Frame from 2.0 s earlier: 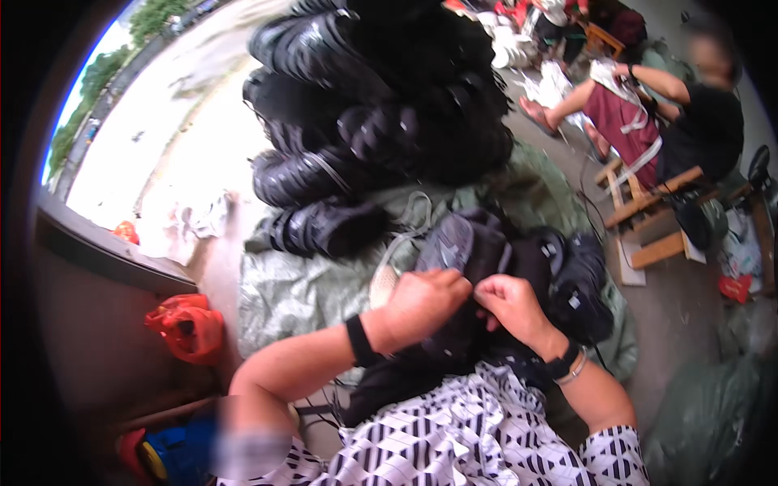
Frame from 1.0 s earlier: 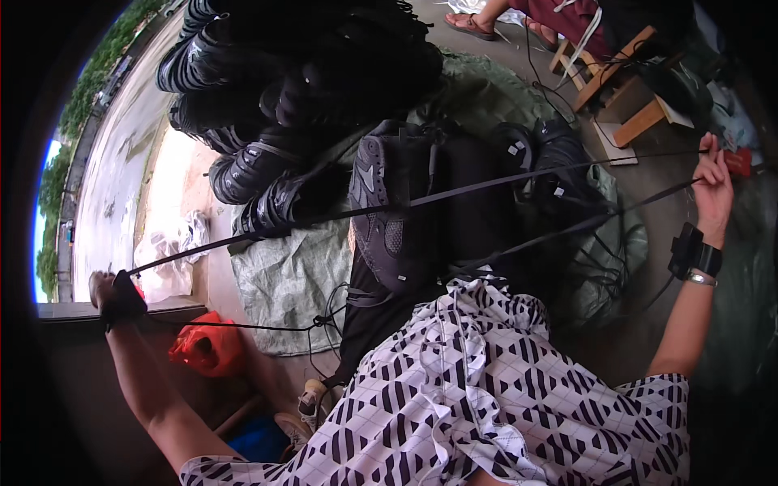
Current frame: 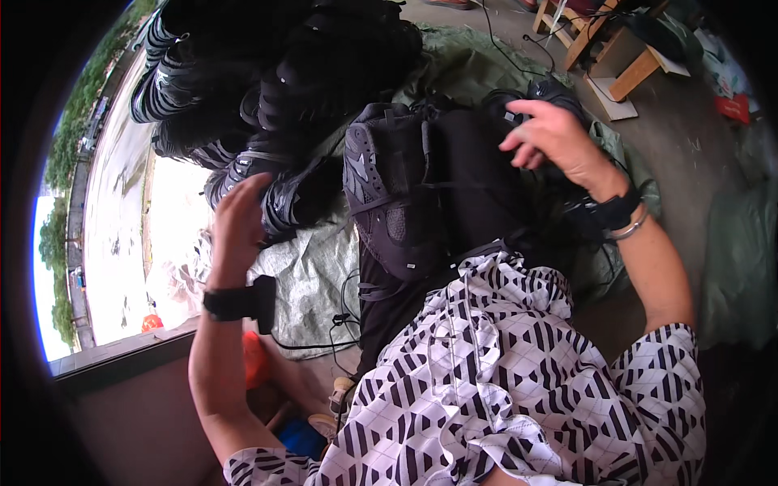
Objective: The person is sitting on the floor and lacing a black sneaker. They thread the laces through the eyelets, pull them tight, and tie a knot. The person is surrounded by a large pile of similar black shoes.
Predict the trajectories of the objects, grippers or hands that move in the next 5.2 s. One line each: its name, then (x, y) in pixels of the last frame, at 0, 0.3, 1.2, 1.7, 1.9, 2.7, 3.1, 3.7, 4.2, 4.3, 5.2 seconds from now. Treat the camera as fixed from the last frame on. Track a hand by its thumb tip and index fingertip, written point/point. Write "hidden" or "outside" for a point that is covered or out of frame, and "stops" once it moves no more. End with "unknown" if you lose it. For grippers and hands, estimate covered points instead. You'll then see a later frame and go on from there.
black sneaker upper: (391, 192) (395, 195) (397, 190) (398, 186) (397, 196) (414, 168) (419, 168) (423, 174) (400, 193) (397, 195) (400, 182)
black shoelace: (407, 188) (428, 190) (429, 197) (431, 202) (435, 191) (437, 176) (453, 166) (453, 161) (419, 129) (401, 113) (424, 183)
left hand: (247, 194)/(263, 186) (421, 156)/(418, 150) (415, 193)/(413, 186) (419, 190)/(416, 186) (425, 195)/(423, 188) (427, 176)/(424, 173) (432, 188)/(429, 183) (421, 197)/(422, 189) (403, 116)/(398, 119) (401, 116)/(388, 112) (342, 176)/(343, 162)
right hand: (529, 134)/(511, 110) (444, 195)/(445, 193) (432, 199)/(434, 208) (433, 197)/(429, 203) (431, 199)/(434, 204) (446, 198)/(452, 180) (445, 199)/(445, 191) (451, 198)/(449, 188) (427, 154)/(416, 127) (410, 134)/(396, 144) (504, 123)/(493, 136)

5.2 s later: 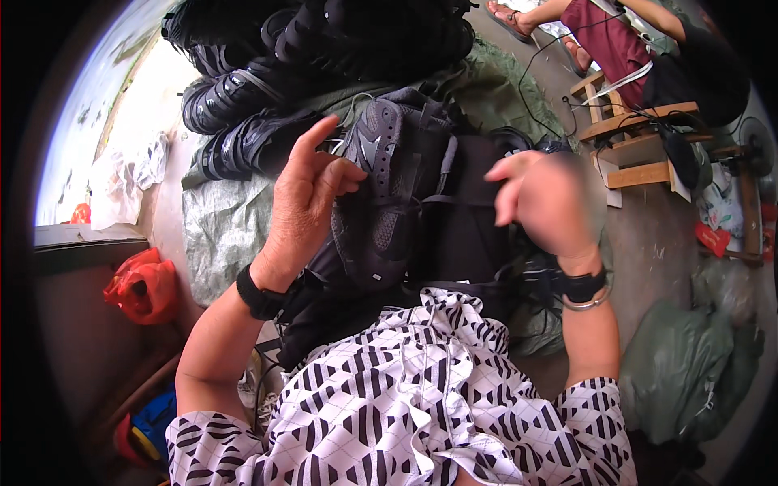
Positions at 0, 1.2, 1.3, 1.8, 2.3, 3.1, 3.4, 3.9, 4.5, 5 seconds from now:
black shoelace: (419, 202) (398, 190) (397, 190) (391, 190) (391, 187) (396, 191) (385, 198) (380, 191) (385, 193) (437, 93)
left hand: (340, 154)/(345, 138) (372, 207)/(361, 213) (369, 206)/(359, 214) (376, 201)/(372, 206) (389, 207)/(371, 204) (376, 210)/(375, 189) (376, 216)/(366, 199) (380, 210)/(363, 198) (378, 220)/(377, 201) (385, 198)/(390, 176)
right hand: (523, 179)/(505, 185) (411, 171)/(394, 187) (413, 173)/(394, 187) (413, 178)/(394, 189) (391, 188)/(389, 204) (396, 191)/(394, 196) (400, 202)/(398, 214) (409, 207)/(406, 196) (395, 209)/(396, 203) (478, 40)/(487, 34)

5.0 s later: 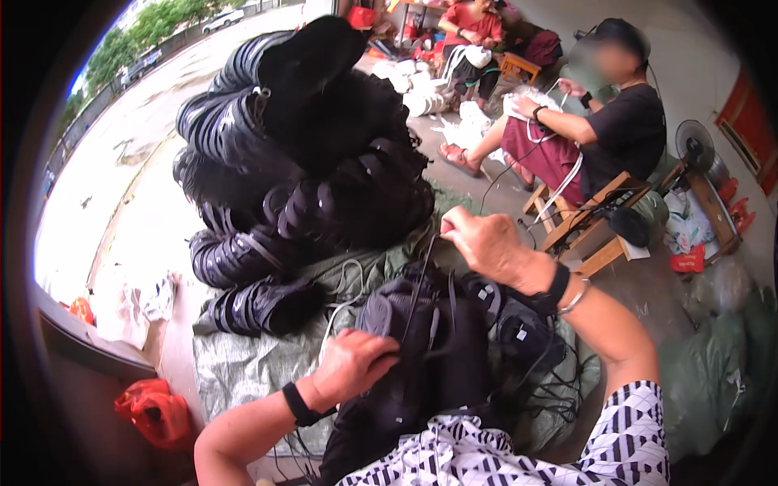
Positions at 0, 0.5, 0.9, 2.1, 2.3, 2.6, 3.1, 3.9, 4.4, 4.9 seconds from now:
black sneaker upper: (401, 346) (405, 373) (405, 384) (395, 378) (395, 381) (400, 374) (392, 359) (398, 358) stops
black shoelace: (419, 286) (424, 263) (431, 271) (517, 326) (496, 328) (448, 346) (395, 360) (420, 361) (433, 359) (433, 341)
left hand: (395, 362)/(396, 348) (421, 280)/(438, 281) (422, 280)/(441, 293) (482, 338)/(487, 338) (461, 341)/(458, 352) (437, 337)/(439, 336) (344, 365)/(341, 359) (374, 372)/(371, 367) (400, 372)/(402, 362) (408, 381)/(408, 374)
right hand: (440, 239)/(446, 232) (454, 248)/(447, 258) (449, 260)/(421, 274) unknown

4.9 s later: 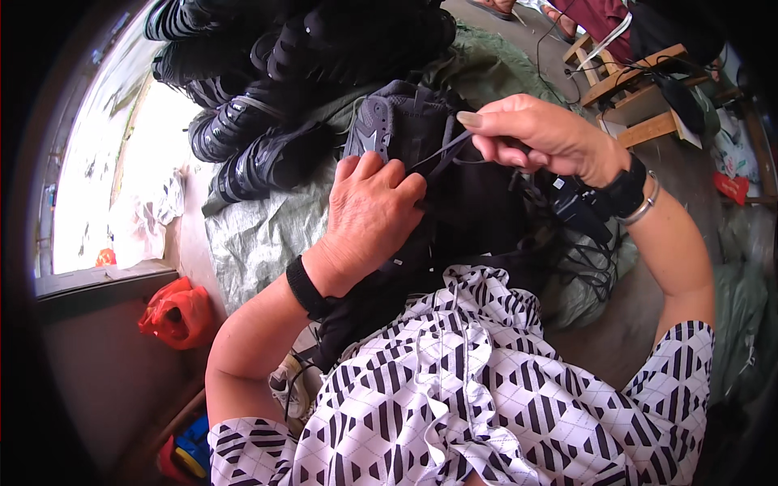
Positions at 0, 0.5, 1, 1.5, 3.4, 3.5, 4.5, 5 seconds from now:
black shoelace: (444, 149) (449, 104) (453, 93) (471, 72) (407, 184) (409, 184) (410, 179) (409, 176)
left hand: (413, 209)/(412, 198) (404, 217)/(390, 178) (405, 225)/(377, 211) (418, 169)/(415, 156) (305, 126)/(318, 138) (331, 126)/(343, 135) (360, 170)/(361, 185) (376, 168)/(366, 176)
right hand: (466, 111)/(490, 145) outside/(524, 15) outside unknown

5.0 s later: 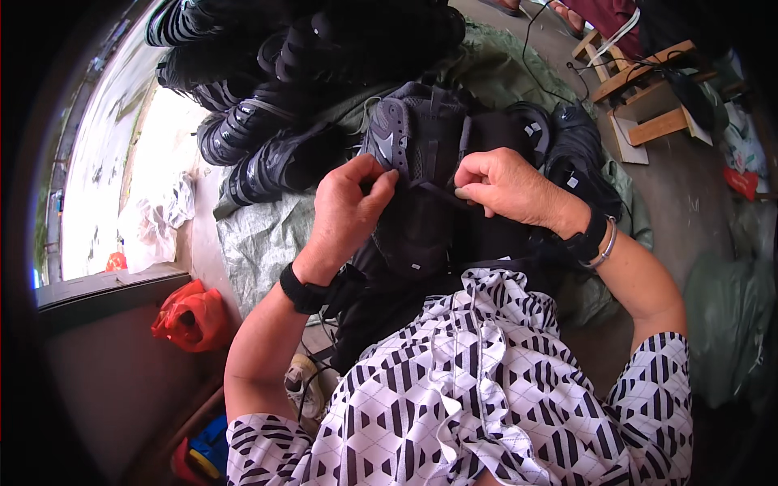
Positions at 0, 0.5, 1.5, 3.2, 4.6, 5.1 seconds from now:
black shoelace: (425, 186) (430, 163) (439, 162) (420, 176) (444, 158) (437, 167)
left hand: (394, 178)/(384, 186) (393, 181)/(408, 164) (434, 170)/(426, 162) (193, 168)/(194, 154) (397, 159)/(389, 152) (392, 185)/(363, 174)
right hand: (461, 191)/(465, 194) (457, 197)/(444, 179) (454, 188)/(457, 179) (644, 139)/(635, 138) (490, 121)/(485, 134) (535, 116)/(520, 120)

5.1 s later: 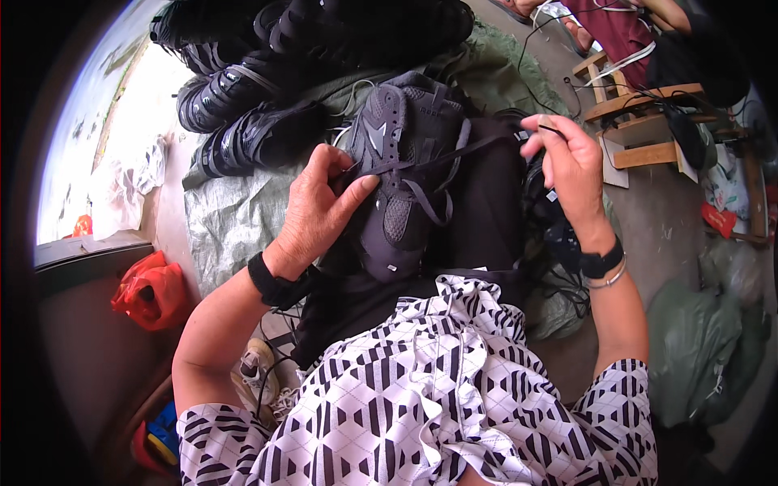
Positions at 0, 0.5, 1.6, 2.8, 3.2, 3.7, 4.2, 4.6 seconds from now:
black shoelace: (425, 168) (425, 175) (395, 172) (423, 183) (426, 180) (425, 186) (413, 181) (414, 184)
left hand: (375, 180)/(346, 164) (350, 164)/(338, 170) (269, 136)/(272, 137) (384, 174)/(379, 159) (376, 161)/(377, 155) (396, 175)/(384, 163) (346, 150)/(368, 147) (364, 157)/(372, 146)
right hand: (535, 133)/(518, 133) (465, 183)/(468, 170) (506, 191)/(500, 193) (465, 188)/(469, 187) (463, 180)/(470, 178) (453, 187)/(461, 179) (459, 180)/(455, 177) (460, 181)/(461, 179)

